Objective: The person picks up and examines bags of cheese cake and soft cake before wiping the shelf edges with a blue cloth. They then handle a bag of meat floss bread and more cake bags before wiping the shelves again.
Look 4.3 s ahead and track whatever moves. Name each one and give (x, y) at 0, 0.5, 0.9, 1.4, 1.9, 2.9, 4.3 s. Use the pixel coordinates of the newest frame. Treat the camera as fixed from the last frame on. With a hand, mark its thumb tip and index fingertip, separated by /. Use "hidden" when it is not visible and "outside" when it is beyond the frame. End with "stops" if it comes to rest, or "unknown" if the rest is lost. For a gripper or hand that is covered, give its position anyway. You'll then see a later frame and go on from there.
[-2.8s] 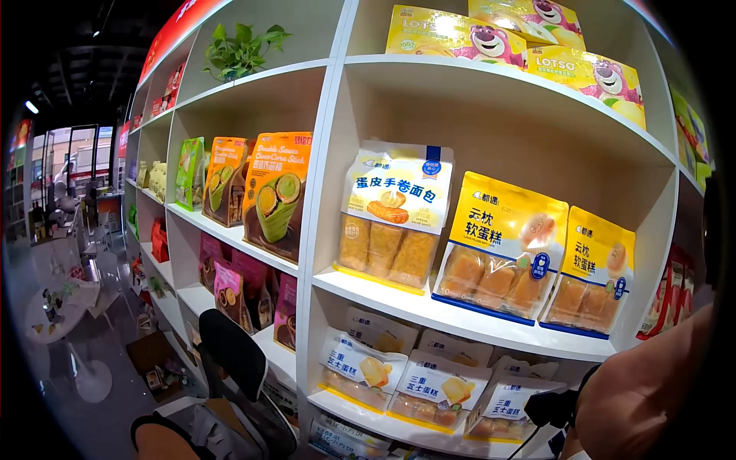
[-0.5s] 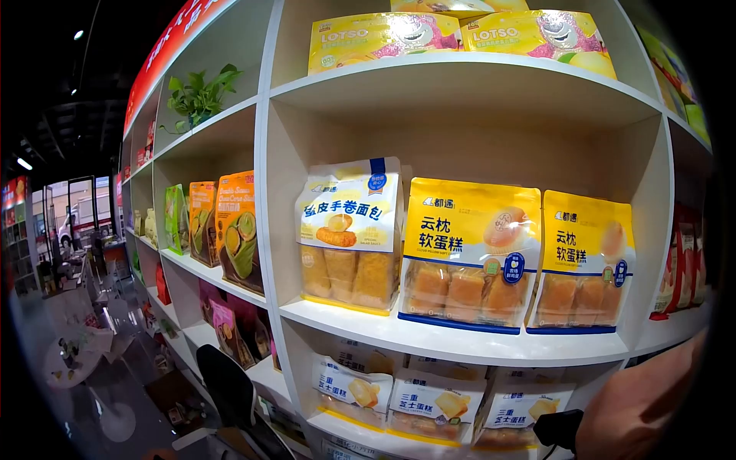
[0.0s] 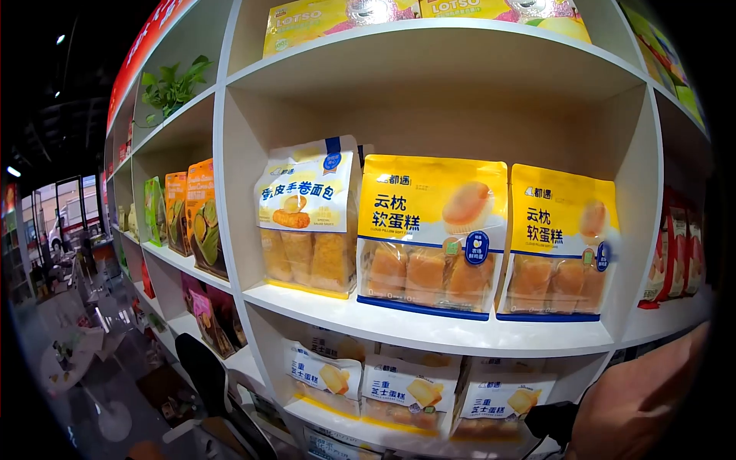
white and yellow meat floss bread bag: (308, 221) (308, 221) (308, 221) (307, 221) (284, 222) (365, 300) (281, 233)
right hand: (617, 437)/(644, 364) outside/(622, 380) (322, 228)/(325, 220) (303, 148)/(309, 136) (274, 139)/(281, 137) (334, 131)/(348, 133) (305, 288)/(314, 286)

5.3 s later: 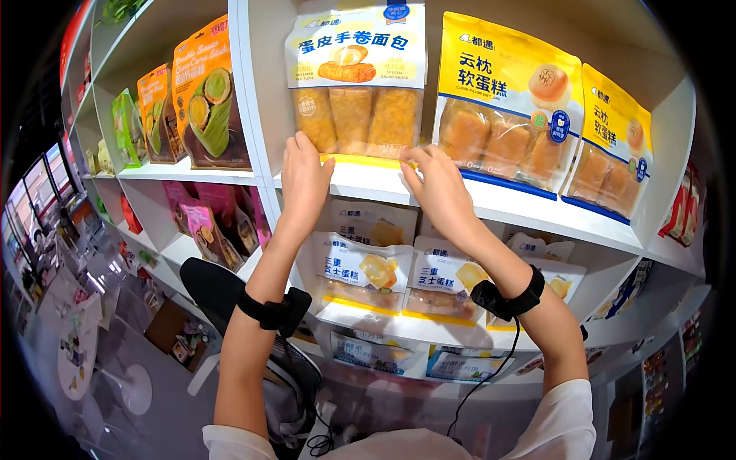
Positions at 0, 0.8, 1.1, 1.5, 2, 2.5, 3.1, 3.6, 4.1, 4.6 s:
white and yellow meat floss bread bag: (357, 80) (366, 106) stops
folded blue cloth: hidden (580, 333) (580, 333) (580, 333) (585, 331) (559, 348) (500, 378) (489, 385) (497, 393) (540, 362)
left hand: (327, 162)/(310, 145) (387, 319)/(395, 306) (408, 351)/(417, 342) (447, 373)/(453, 367) (465, 372)/(470, 367) (463, 375)/(467, 369) (478, 377)/(479, 363) (479, 370)/(480, 361) (494, 377)/(495, 368) (481, 357)/(483, 352)
right hand: (406, 169)/(409, 160) (471, 365)/(473, 356) (489, 374)/(492, 367) (531, 383)/(536, 376) (567, 326)/(577, 315) (561, 354)/(564, 348) (509, 369)/(505, 360) (484, 383)/(491, 367) (487, 390)/(495, 378) (539, 355)/(548, 352)

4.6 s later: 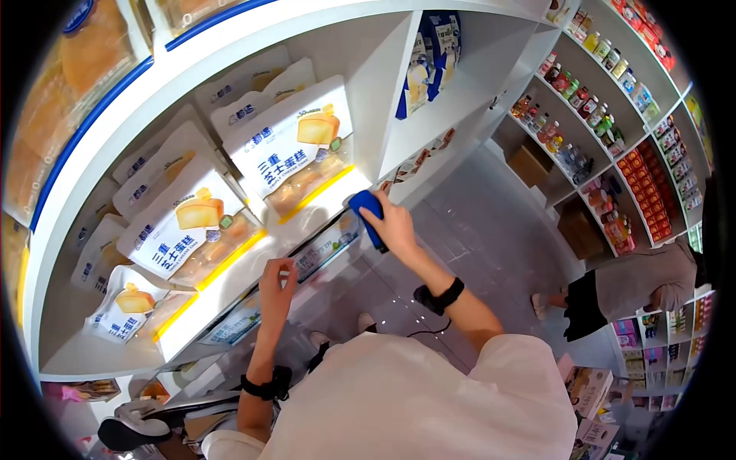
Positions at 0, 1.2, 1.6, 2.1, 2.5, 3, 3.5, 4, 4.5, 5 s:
folded blue cloth: (369, 215) (286, 253) (333, 199) (314, 221) (287, 252) (279, 261) (310, 236) (296, 271) (365, 208) (342, 214)
left hand: (293, 272)/(290, 265) (264, 263)/(265, 262) (255, 264)/(259, 262) (253, 262)/(259, 261) (247, 261)/(253, 258) stops
right hand: (361, 211)/(372, 196) (290, 262)/(292, 247) (334, 210)/(334, 202) (311, 227)/(317, 220) (284, 251)/(288, 235) (276, 257)/(280, 243) (302, 232)/(309, 220) (286, 264)/(288, 248) (362, 203)/(373, 184) (338, 216)/(342, 191)

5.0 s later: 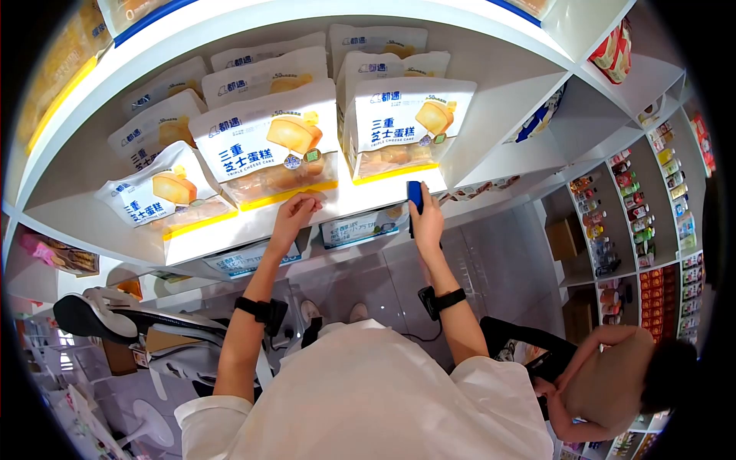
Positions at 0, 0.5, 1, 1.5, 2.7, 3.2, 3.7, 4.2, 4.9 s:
folded blue cloth: (415, 202) (398, 209) (335, 226) (359, 224) (347, 140) (112, 145) (25, 231) (34, 219) (34, 244)
left hand: (312, 202)/(318, 202) (313, 203)/(319, 204) (314, 204)/(319, 203) (241, 272)/(244, 249) (138, 235)/(145, 217) (147, 256)/(150, 241) (125, 272)/(126, 258) (127, 263)/(130, 251) (122, 256)/(124, 246)
right hand: (411, 202)/(425, 182) (395, 202)/(407, 182) (329, 217)/(337, 197) (354, 217)/(362, 197) (341, 140)/(379, 60) (112, 140)/(94, 78) unknown

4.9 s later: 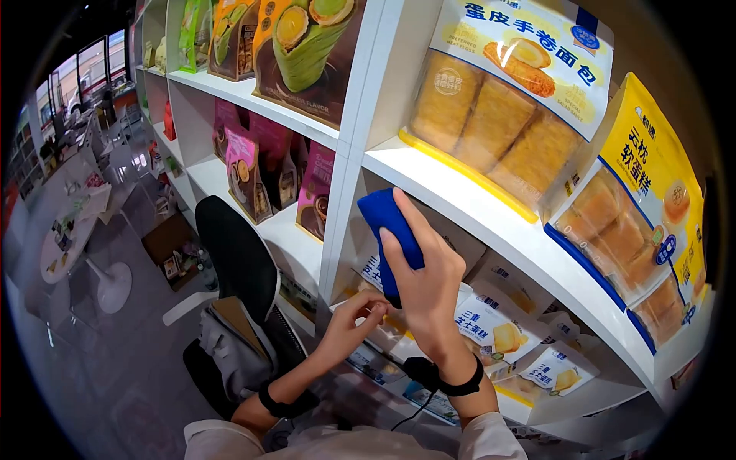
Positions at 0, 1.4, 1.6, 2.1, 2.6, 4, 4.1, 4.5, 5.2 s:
folded blue cloth: (392, 239) (432, 397) (438, 385) (378, 332) (426, 231) (398, 221) (413, 234) (400, 227) (394, 230)
left hand: (381, 309)/(386, 303) (434, 395)/(430, 367) (441, 386)/(436, 358) (393, 328)/(382, 301) (431, 221)/(424, 194) (412, 197)/(408, 182) (421, 203)/(419, 191) (420, 201)/(414, 187) (416, 195)/(404, 183)
right hand: (390, 238)/(406, 192) (446, 390)/(428, 377) (466, 376)/(456, 363) (503, 319)/(517, 297) (481, 259)/(499, 229) (483, 253)/(498, 228) (481, 253)/(497, 227) (481, 256)/(499, 228) (471, 262)/(500, 232)

